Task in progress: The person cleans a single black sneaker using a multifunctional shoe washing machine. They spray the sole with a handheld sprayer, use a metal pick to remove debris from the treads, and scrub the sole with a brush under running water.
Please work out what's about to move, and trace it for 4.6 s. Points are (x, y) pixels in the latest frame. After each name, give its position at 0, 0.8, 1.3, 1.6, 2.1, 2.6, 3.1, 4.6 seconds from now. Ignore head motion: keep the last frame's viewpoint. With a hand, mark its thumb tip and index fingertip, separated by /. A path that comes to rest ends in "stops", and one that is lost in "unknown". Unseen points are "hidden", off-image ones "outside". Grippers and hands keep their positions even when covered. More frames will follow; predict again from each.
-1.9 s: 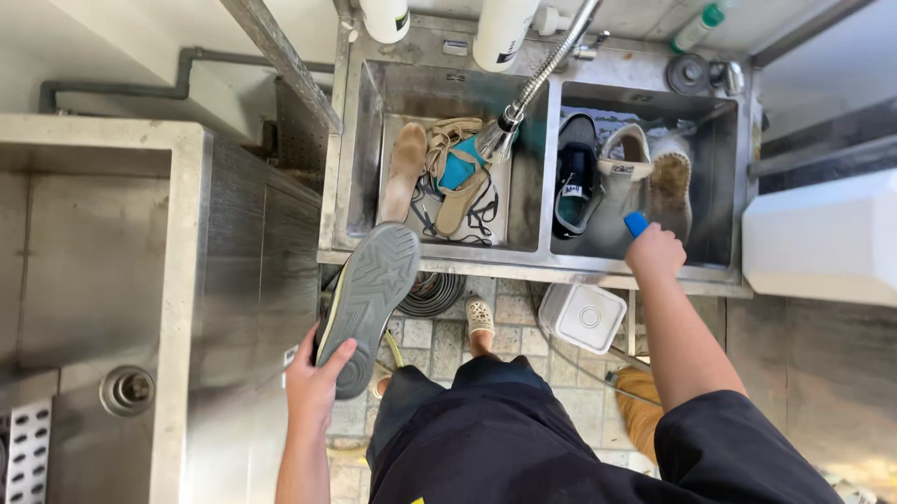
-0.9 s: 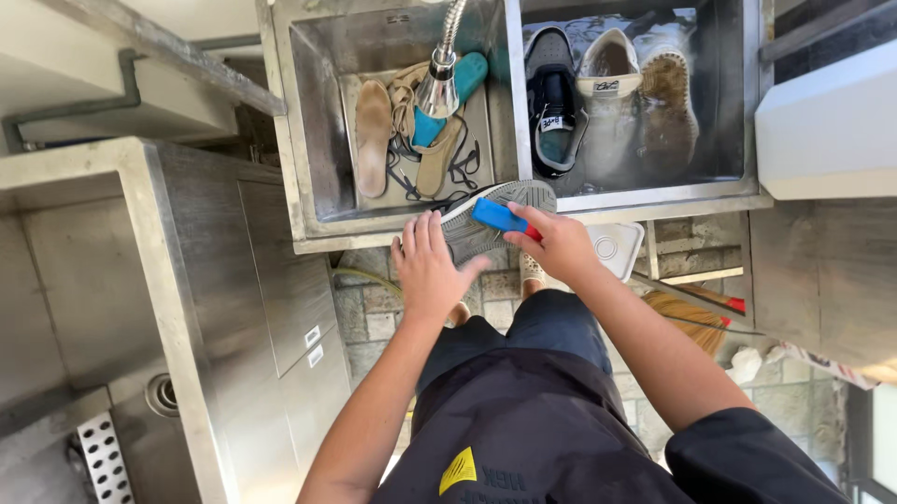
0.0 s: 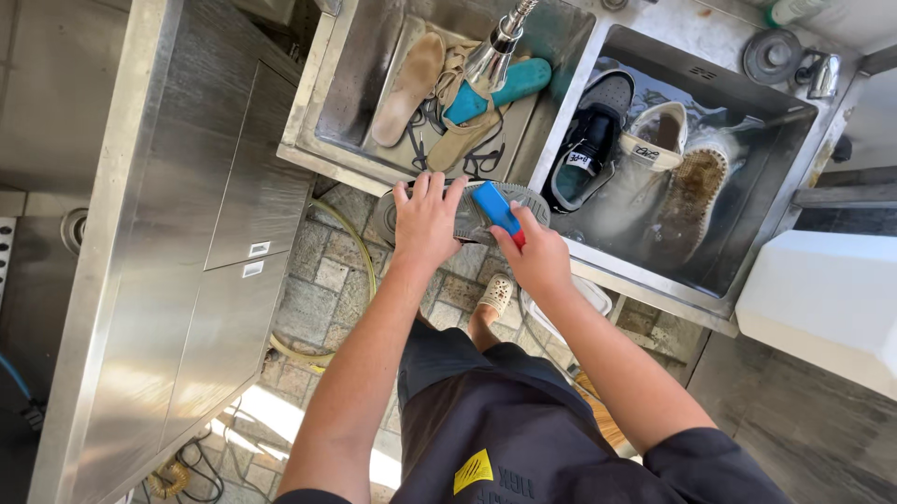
black sneaker with gray sole: (465, 213) (457, 214) (463, 214) (461, 220) (448, 219) (447, 232) (459, 217) (466, 207)
blue and red scrub brush: (498, 211) (516, 215) (527, 210) (550, 236) (521, 231) (507, 220) (521, 191) (512, 218)
left hand: (460, 245)/(460, 177) (471, 249)/(450, 189) (470, 250)/(450, 188) (466, 251)/(447, 190) (462, 256)/(442, 188) (465, 260)/(439, 209) (482, 249)/(447, 201) (478, 242)/(449, 192)
right hand: (497, 236)/(514, 211) (515, 238)/(526, 207) (524, 231)/(537, 204) (542, 250)/(556, 223) (514, 252)/(533, 218) (494, 234)/(513, 208) (509, 206)/(525, 182) (503, 235)/(531, 206)

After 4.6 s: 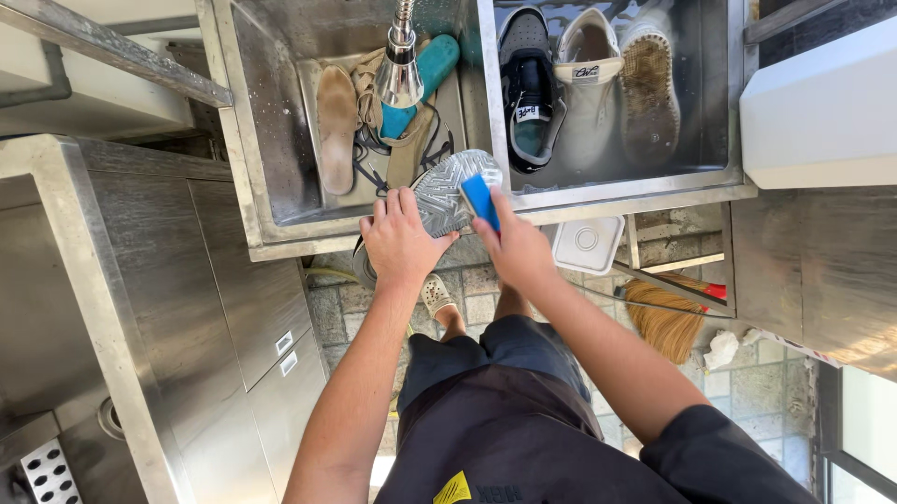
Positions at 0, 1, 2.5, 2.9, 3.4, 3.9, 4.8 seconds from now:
black sneaker with gray sole: (432, 207) (436, 197) (482, 188) (482, 189) (478, 205) (476, 198) (473, 196)
blue and red scrub brush: (481, 203) (489, 185) (450, 200) (438, 238) (474, 203) (476, 214) (420, 234)
left hand: (456, 236)/(410, 198) (459, 229)/(411, 184) (450, 258)/(421, 193) (450, 259)/(426, 194) (452, 263)/(428, 199) (449, 261)/(428, 196) (441, 260)/(418, 195)
right hand: (477, 222)/(495, 185) (485, 204)/(498, 164) (452, 212)/(439, 189) (447, 245)/(424, 226) (469, 219)/(457, 192) (480, 229)/(471, 205) (433, 249)/(415, 225)

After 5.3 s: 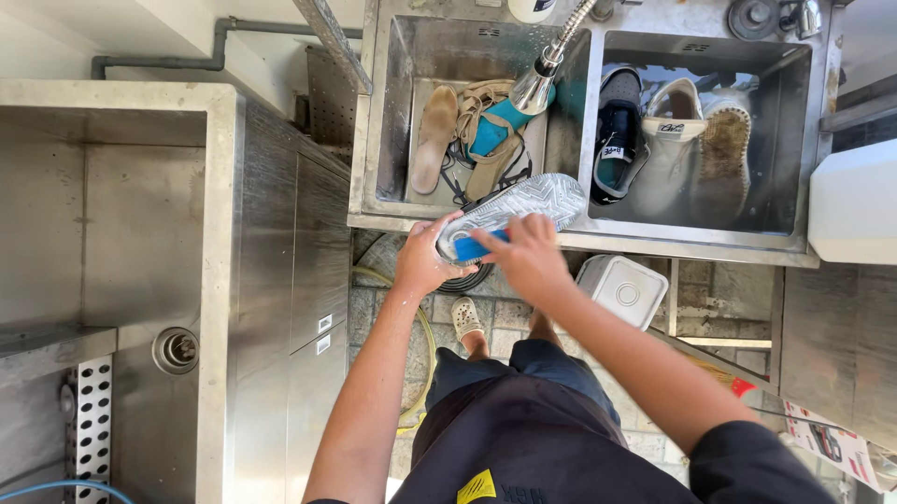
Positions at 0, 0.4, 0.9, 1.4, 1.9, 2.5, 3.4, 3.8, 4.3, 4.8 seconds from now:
black sneaker with gray sole: (510, 216) (494, 221) (494, 222) (485, 214) (492, 212) stops
blue and red scrub brush: (482, 245) (516, 241) (533, 230) (524, 200) (525, 228) (516, 212) (549, 167) (540, 176) (519, 190) (509, 218)
left hand: (473, 277)/(457, 211) (455, 277)/(443, 205) (491, 250)/(466, 202) (487, 246)/(456, 198) (490, 243)/(460, 194) (491, 240)/(461, 190) stops
right hand: (483, 253)/(474, 227) (516, 256)/(524, 225) (528, 251)/(542, 219) (524, 223)/(533, 191) (524, 246)/(536, 209) (520, 231)/(530, 196) (536, 180)/(560, 160) (533, 194)/(551, 162) (515, 210)/(530, 178) (504, 236)/(516, 199)

